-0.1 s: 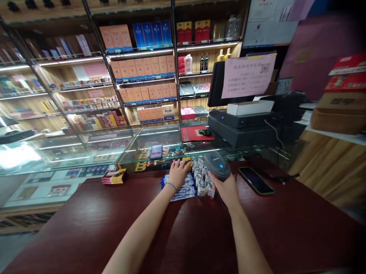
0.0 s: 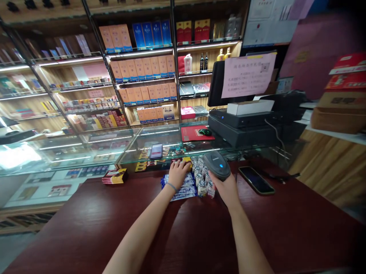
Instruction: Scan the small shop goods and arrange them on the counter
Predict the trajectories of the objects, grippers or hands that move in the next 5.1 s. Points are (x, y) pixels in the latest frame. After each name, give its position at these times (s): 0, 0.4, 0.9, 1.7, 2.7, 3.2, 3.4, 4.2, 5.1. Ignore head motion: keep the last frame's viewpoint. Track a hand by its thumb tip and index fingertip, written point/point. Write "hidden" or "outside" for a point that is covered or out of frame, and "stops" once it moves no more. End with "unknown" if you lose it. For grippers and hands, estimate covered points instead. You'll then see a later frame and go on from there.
black handheld barcode scanner: (217, 164) (213, 165) (175, 188) (172, 195) (176, 189) (179, 188) (179, 188) (191, 176) (215, 166)
yellow and red snack packet: (185, 161) (163, 163) (140, 176) (139, 175) (119, 169) (117, 173) (118, 172) hidden (115, 172)
left hand: (188, 169)/(191, 164) (162, 166)/(159, 163) (137, 178)/(135, 179) (136, 178)/(134, 178) (115, 176)/(120, 170) (115, 180)/(122, 176) (118, 182)/(122, 173) (130, 176)/(130, 167) (188, 171)/(192, 161)
right hand: (208, 171)/(211, 166) (204, 173)/(208, 169) (174, 198)/(174, 186) (173, 206)/(171, 192) (175, 198)/(174, 185) (176, 197)/(176, 185) (177, 197)/(177, 186) (185, 185)/(188, 176) (206, 172)/(207, 173)

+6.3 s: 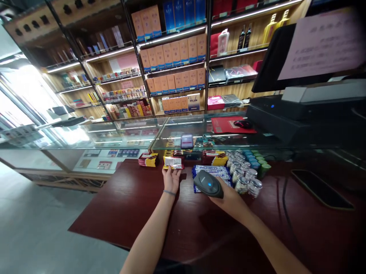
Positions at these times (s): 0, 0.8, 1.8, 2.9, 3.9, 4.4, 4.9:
black handheld barcode scanner: (208, 184) (210, 184) (216, 181) (229, 173) (267, 163) (269, 162) (228, 174)
yellow and red snack packet: (173, 162) (167, 159) (150, 156) hidden (148, 155) stops
yellow and red snack packet: hidden hidden hidden hidden (223, 154) (220, 155) (175, 162)
left hand: (170, 165)/(168, 166) (167, 162)/(161, 161) (152, 163)/(154, 159) (164, 164)/(163, 153) (220, 163)/(224, 154) (210, 160)/(215, 154) (173, 164)/(171, 163)
right hand: (210, 195)/(208, 181) (211, 194)/(209, 179) (213, 189)/(214, 178) (223, 182)/(224, 177) (256, 170)/(258, 170) (257, 169)/(259, 170) (222, 183)/(223, 174)

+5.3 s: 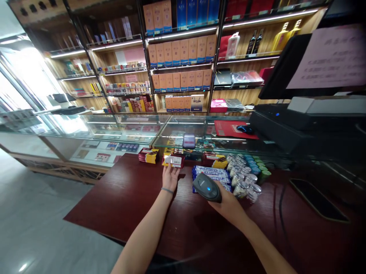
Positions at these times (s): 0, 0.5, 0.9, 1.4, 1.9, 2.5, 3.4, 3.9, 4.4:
black handheld barcode scanner: (206, 187) (209, 187) (213, 183) (214, 183) (214, 183) (226, 178) (274, 169) (274, 169) (241, 175)
yellow and red snack packet: (173, 160) (174, 160) (154, 145) (151, 152) stops
yellow and red snack packet: hidden hidden hidden hidden hidden hidden (220, 157) (221, 158) (180, 158)
left hand: (170, 163)/(169, 161) (170, 162)/(169, 162) (154, 151)/(154, 149) (151, 159)/(155, 155) (154, 156)/(155, 152) (159, 160)/(159, 149) (220, 167)/(226, 158) (219, 162)/(223, 159) (176, 160)/(174, 159)
right hand: (208, 199)/(207, 183) (210, 198)/(208, 184) (212, 193)/(212, 180) (212, 191)/(212, 180) (212, 192)/(213, 179) (221, 186)/(223, 175) (262, 174)/(263, 171) (262, 175)/(263, 175) (232, 182)/(234, 176)

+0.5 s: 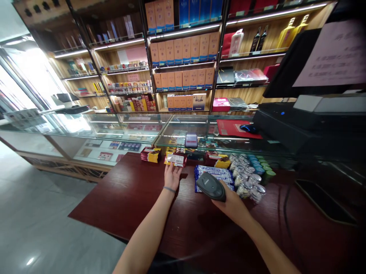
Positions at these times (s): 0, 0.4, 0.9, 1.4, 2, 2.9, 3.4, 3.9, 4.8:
black handheld barcode scanner: (211, 186) (215, 183) (216, 182) (217, 183) (229, 178) (279, 169) (279, 169) (244, 175) (211, 186)
yellow and red snack packet: (176, 159) (156, 144) (153, 151) stops
yellow and red snack packet: hidden hidden hidden hidden hidden (222, 157) (224, 158) (182, 157) (174, 158)
left hand: (172, 161)/(171, 161) (157, 150)/(156, 148) (153, 158)/(157, 154) (156, 155)/(157, 151) (161, 159)/(161, 148) (222, 166)/(228, 158) (221, 161)/(226, 159) (179, 159)/(176, 158) (171, 161)/(170, 160)
right hand: (212, 198)/(210, 184) (215, 193)/(215, 180) (214, 191)/(215, 179) (215, 192)/(216, 178) (224, 185)/(226, 175) (266, 174)/(267, 171) (266, 175)/(267, 175) (235, 182)/(238, 176) (212, 198)/(211, 184)

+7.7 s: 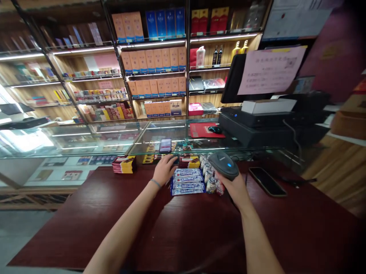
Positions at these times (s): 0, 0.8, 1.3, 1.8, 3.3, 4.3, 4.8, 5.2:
black handheld barcode scanner: (224, 165) (226, 164) (207, 170) (180, 189) (186, 185) (188, 182) (205, 171) (219, 165)
yellow and red snack packet: (191, 160) (193, 160) (158, 164) (152, 167) (125, 160) stops
left hand: (176, 167)/(179, 158) (192, 164)/(195, 163) (158, 166)/(155, 166) (152, 170)/(148, 170) (120, 166)/(126, 162) (129, 167)/(130, 159) (154, 160)/(154, 155) (184, 163)/(187, 157)
right hand: (215, 171)/(219, 168) (217, 170)/(219, 165) (199, 178)/(203, 172) (182, 201)/(181, 185) (185, 193)/(185, 182) (186, 190)/(188, 181) (198, 179)/(202, 169) (211, 171)/(214, 165)

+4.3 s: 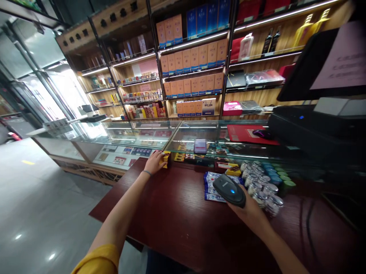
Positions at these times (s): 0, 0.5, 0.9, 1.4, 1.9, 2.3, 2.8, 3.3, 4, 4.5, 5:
black handheld barcode scanner: (229, 190) (254, 182) (277, 179) (289, 180) (288, 180) (255, 184) (219, 196) (221, 197) (228, 191) stops
yellow and red snack packet: (228, 165) (228, 165) (228, 165) (231, 166) (226, 161) (186, 165) (183, 166) (183, 166) (165, 149) (164, 153) (164, 152)
left hand: (166, 162)/(166, 155) (191, 160)/(191, 155) (223, 168)/(226, 162) (231, 174)/(233, 170) (224, 164)/(227, 160) (186, 167)/(183, 167) (182, 169)/(180, 168) (181, 169)/(180, 169) (162, 156)/(162, 152) (162, 159)/(165, 156) (164, 160)/(167, 155)
right hand: (227, 199)/(228, 188) (244, 189)/(249, 179) (265, 184)/(267, 177) (275, 184)/(277, 179) (275, 185)/(273, 181) (245, 190)/(248, 184) (220, 207)/(219, 188) (221, 208)/(220, 194) (226, 200)/(226, 189) stops

